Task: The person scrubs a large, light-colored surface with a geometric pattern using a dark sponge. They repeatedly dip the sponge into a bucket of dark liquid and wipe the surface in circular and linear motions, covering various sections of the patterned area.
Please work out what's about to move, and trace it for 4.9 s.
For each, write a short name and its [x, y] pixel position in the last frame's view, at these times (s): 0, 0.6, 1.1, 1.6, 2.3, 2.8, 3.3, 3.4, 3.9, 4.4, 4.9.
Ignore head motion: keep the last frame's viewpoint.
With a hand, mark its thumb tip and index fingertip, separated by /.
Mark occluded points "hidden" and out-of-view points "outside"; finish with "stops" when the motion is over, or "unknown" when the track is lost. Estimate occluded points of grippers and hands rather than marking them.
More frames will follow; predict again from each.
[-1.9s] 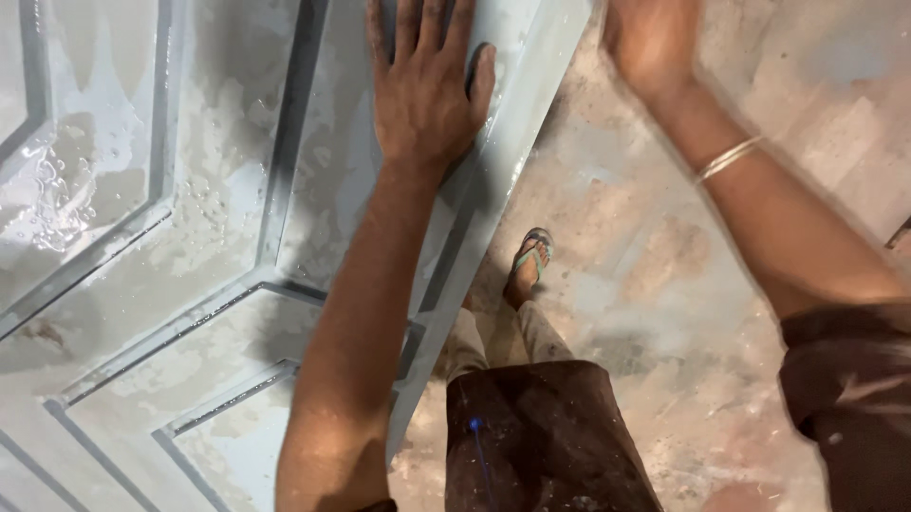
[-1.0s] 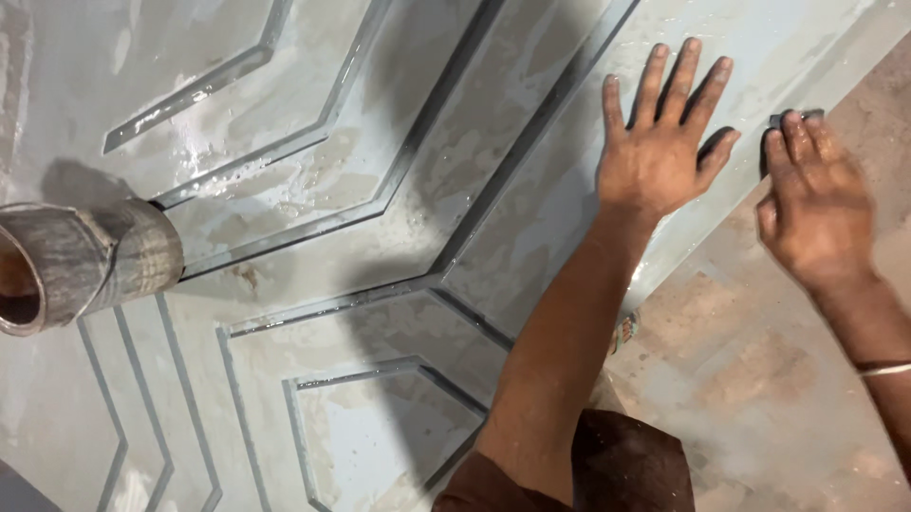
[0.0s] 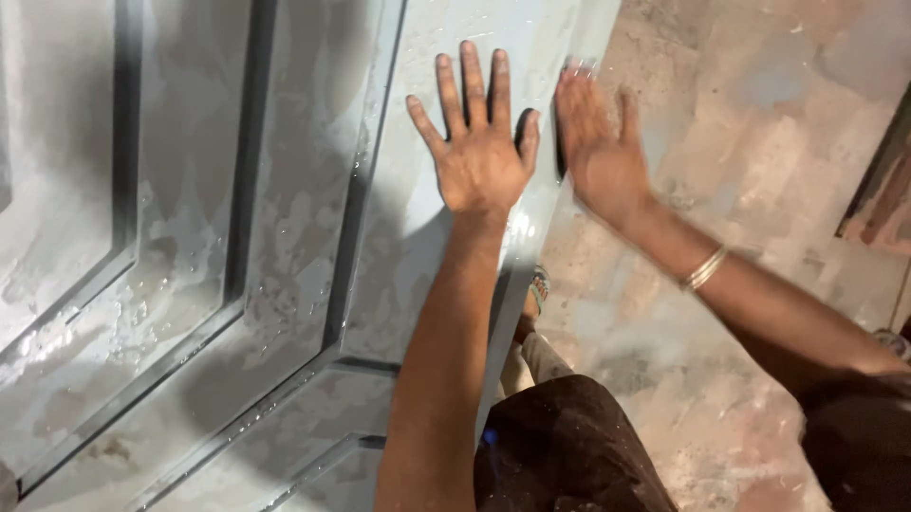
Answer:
dark sanding sponge: [574, 107] [603, 45] [590, 10] [589, 26] [575, 98] [516, 221] [505, 247] [536, 145] [526, 196] [394, 75] [382, 134]
left hand: [528, 114]/[496, 55] [533, 113]/[498, 53] [525, 113]/[489, 54] [524, 104]/[487, 45] [528, 93]/[493, 33] [506, 76]/[487, 34] unknown
right hand: [588, 116]/[578, 61] [610, 66]/[602, 27] [598, 42]/[598, 12] [596, 56]/[590, 5] [602, 136]/[564, 97] [510, 258]/[515, 192] [505, 286]/[500, 218] [530, 185]/[532, 122] [547, 261]/[512, 211] [416, 198]/[400, 85] [464, 228]/[406, 148]

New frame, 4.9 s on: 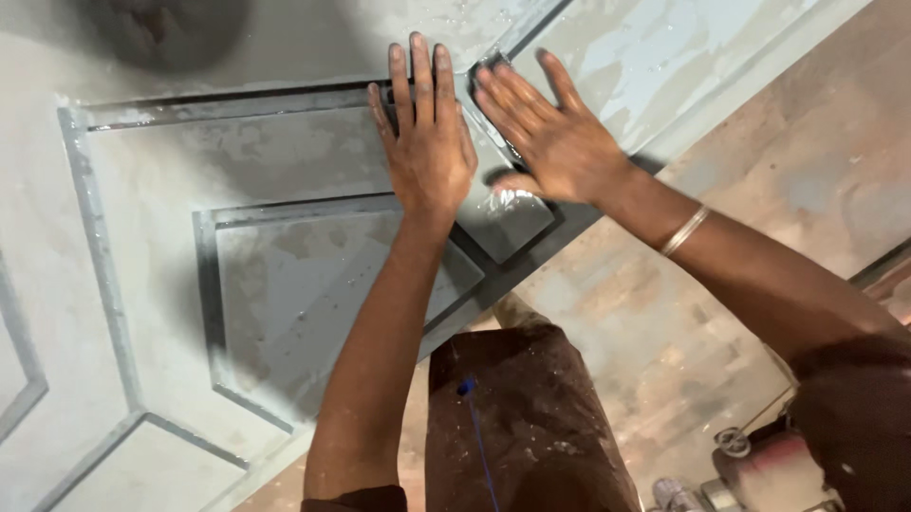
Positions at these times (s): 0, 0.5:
dark sanding sponge: [498, 88] [522, 113]
left hand: [459, 104]/[445, 47] [450, 79]/[402, 27]

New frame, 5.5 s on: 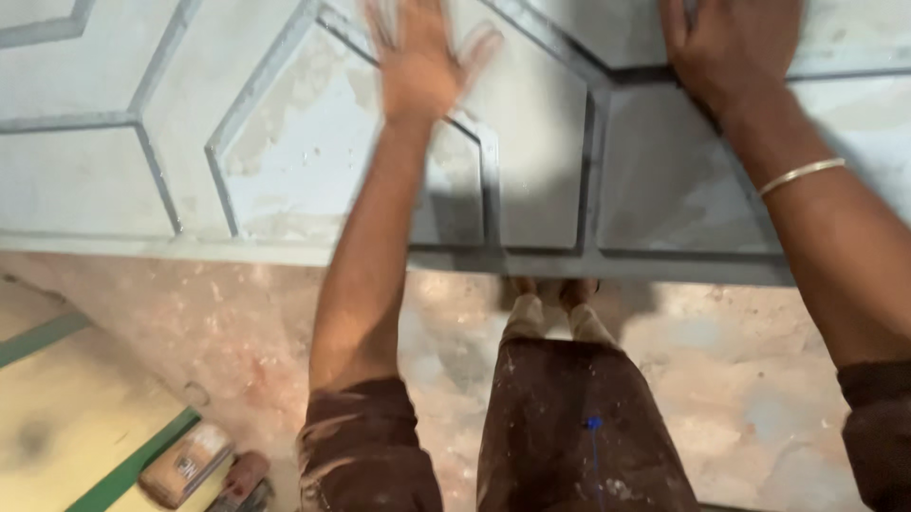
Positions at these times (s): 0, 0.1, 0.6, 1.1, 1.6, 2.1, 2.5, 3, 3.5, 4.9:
dark sanding sponge: hidden hidden hidden hidden hidden hidden hidden outside [572, 41] [544, 10]
left hand: [501, 49]/outside outside outside [460, 1]/outside [462, 19]/outside unknown
right hand: outside/[703, 8] [654, 10]/outside outside outside outside [566, 4]/outside [567, 3]/outside [555, 19]/outside [532, 97]/[572, 42] [470, 36]/outside

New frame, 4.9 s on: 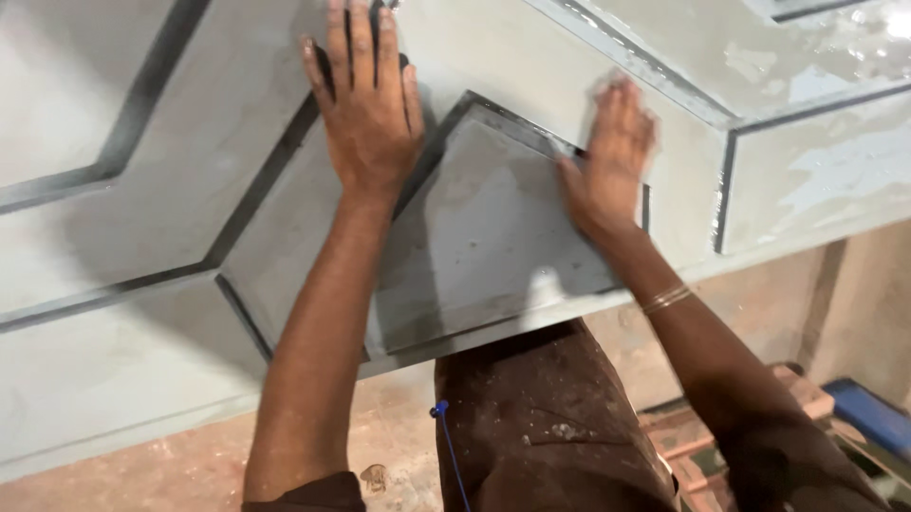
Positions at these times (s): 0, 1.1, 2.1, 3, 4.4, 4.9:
dark sanding sponge: [621, 108] [557, 53] [590, 129] [752, 205] [728, 280] [720, 263]
left hand: [409, 66]/[381, 4] [415, 63]/outside [398, 69]/[377, 9] [662, 196]/[684, 125] [689, 188]/[705, 140] [679, 200]/[707, 139]
right hand: [542, 143]/[607, 72] [488, 100]/[538, 42] [503, 154]/[565, 88] [679, 220]/[730, 188] [674, 275]/[730, 245] [664, 271]/[725, 254]

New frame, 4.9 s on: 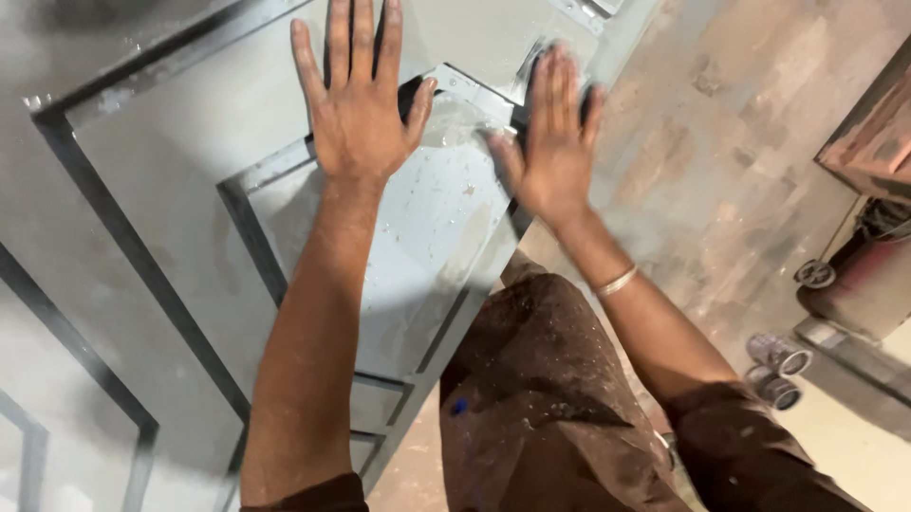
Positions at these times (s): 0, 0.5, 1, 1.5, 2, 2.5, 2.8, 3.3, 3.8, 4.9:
dark sanding sponge: [549, 78] [566, 40] [560, 102] [561, 66] outside [318, 187] [285, 39] [273, 80] [264, 114] [370, 291]
left hand: [428, 80]/[385, 4] [426, 73]/outside [419, 73]/[384, 2] [385, 59]/[371, 8] [413, 46]/outside [376, 261]/[319, 257] [352, 288]/[299, 301] [323, 276]/[263, 290] [313, 273]/[258, 277] [283, 318]/[244, 302]
right hand: [499, 140]/[550, 62] [499, 134]/[549, 43] [504, 147]/[547, 55] [480, 116]/[530, 34] [481, 86]/[504, 4] [323, 234]/[264, 180] [279, 150]/[258, 127] [272, 157]/[231, 126] [248, 152]/[276, 132] [395, 335]/[331, 314]

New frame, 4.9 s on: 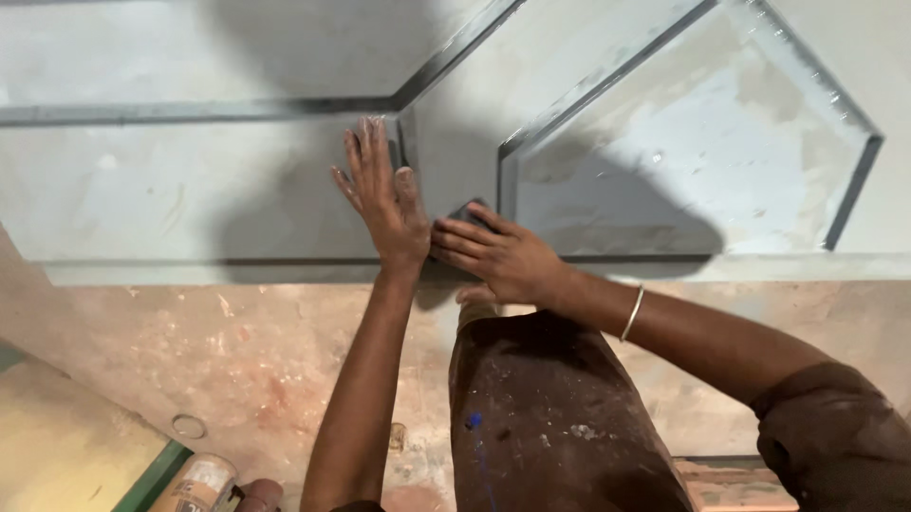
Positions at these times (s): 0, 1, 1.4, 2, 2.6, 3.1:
dark sanding sponge: [467, 228] [768, 126] [571, 11] [688, 86] [714, 211] [673, 262]
left hand: [408, 167]/[380, 122] [534, 88]/[522, 0] [543, 88]/outside [537, 112]/[537, 18] [573, 99]/[592, 16] [557, 86]/[575, 14]
right hand: [442, 277]/[414, 209] [682, 131]/[753, 87] [541, 79]/[580, 26] [625, 115]/[678, 79] [658, 194]/[715, 184] [629, 263]/[686, 253]

